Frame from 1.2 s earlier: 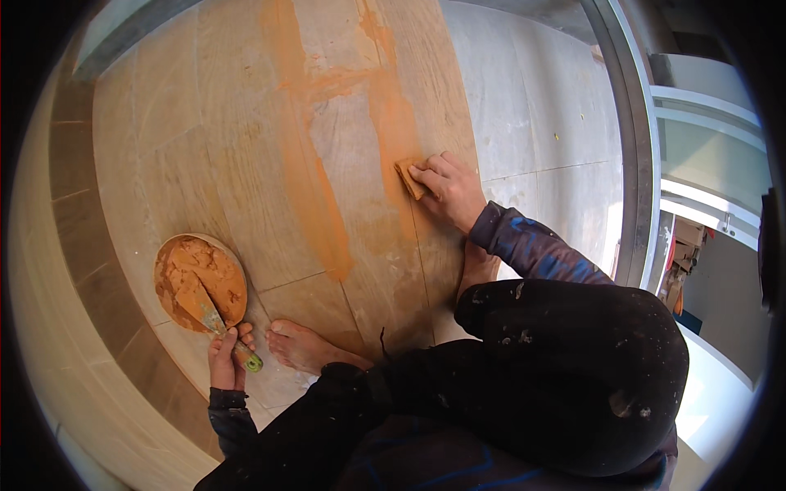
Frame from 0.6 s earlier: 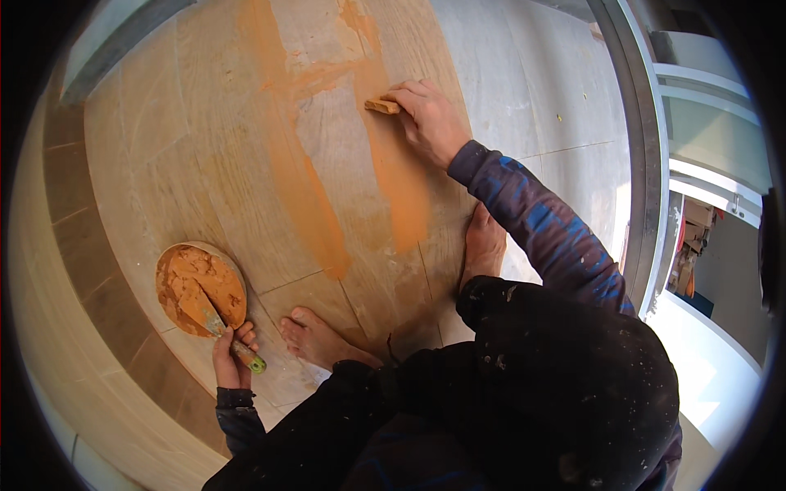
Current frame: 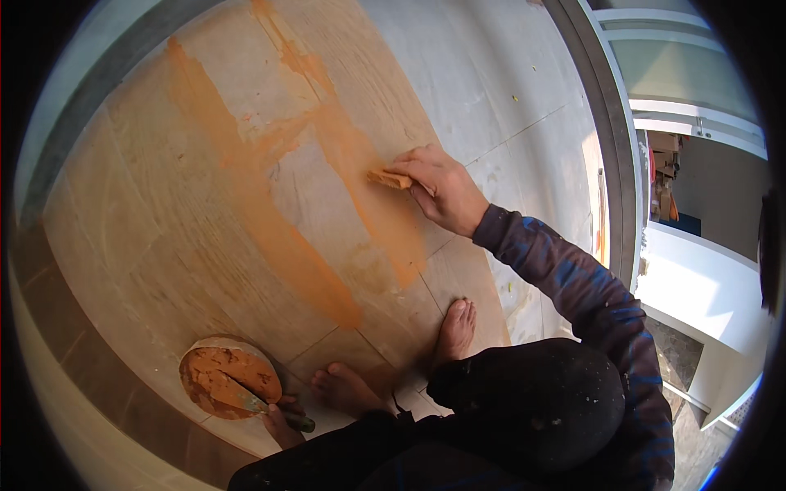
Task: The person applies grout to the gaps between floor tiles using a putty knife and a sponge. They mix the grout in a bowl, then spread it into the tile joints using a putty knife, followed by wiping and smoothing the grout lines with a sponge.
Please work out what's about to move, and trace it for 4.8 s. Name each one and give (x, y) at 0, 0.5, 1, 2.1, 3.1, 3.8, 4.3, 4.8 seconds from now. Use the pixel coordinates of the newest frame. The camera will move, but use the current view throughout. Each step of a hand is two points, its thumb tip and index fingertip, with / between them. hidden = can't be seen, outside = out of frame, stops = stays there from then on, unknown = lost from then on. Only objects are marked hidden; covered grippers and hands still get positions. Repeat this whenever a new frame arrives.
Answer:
small grout-covered sponge: (391, 179) (423, 294) (427, 264) (444, 264) (364, 135) (326, 350) (259, 367) (160, 248)
round bowl of orange grout: (230, 377) (213, 371) (202, 365) (206, 360) (214, 359) (228, 351) (236, 345) (248, 341)
putty knife with green handle: (262, 405) (246, 401) (233, 394) (239, 390) (248, 391) (267, 385) (270, 377) (276, 375)
left hand: (270, 402)/(285, 400) (240, 405)/(255, 392) (212, 407)/(210, 400) (221, 405)/(217, 402) (228, 408)/(221, 399) (243, 399)/(244, 399) (265, 384)/(265, 383) (269, 386)/(263, 378)
right hand: (417, 190)/(391, 174) (438, 299)/(420, 286) (440, 272)/(434, 253) (449, 285)/(444, 265) (380, 151)/(369, 143) (347, 355)/(324, 346) (274, 370)/(266, 364) (165, 264)/(164, 253)

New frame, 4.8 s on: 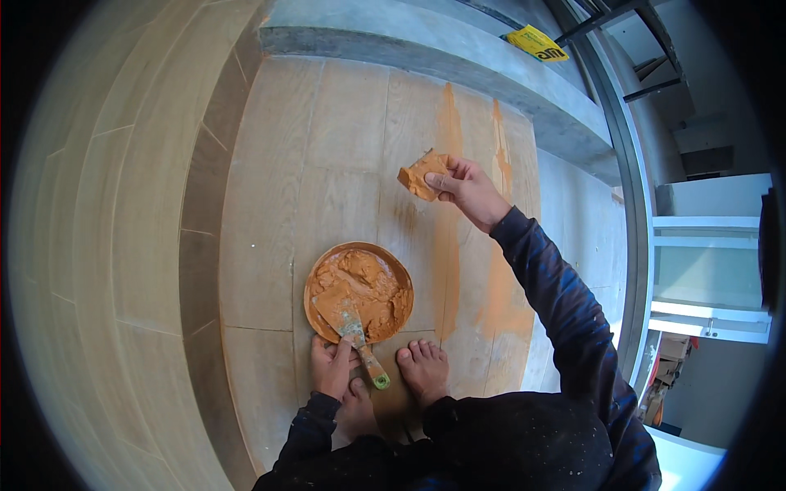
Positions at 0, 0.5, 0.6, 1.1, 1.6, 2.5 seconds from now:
small grout-covered sponge: (424, 176) (395, 85) (398, 88) (430, 76) (433, 96) (425, 187)
round bowl of orange grout: (359, 292) (361, 305) (361, 305) (345, 308) (345, 309) (334, 307)
putty knife with green handle: (355, 334) (354, 351) (353, 350) (343, 350) (345, 351) (335, 350)
left hand: (345, 337)/(335, 331) (335, 349)/(328, 334) (333, 348)/(327, 334) (325, 351)/(317, 339) (327, 350)/(318, 337) (357, 375)/(353, 374)
right hand: (420, 184)/(415, 180) (403, 89)/(398, 81) (408, 98)/(402, 88) (435, 83)/(432, 75) (440, 100)/(437, 93) (434, 184)/(427, 176)

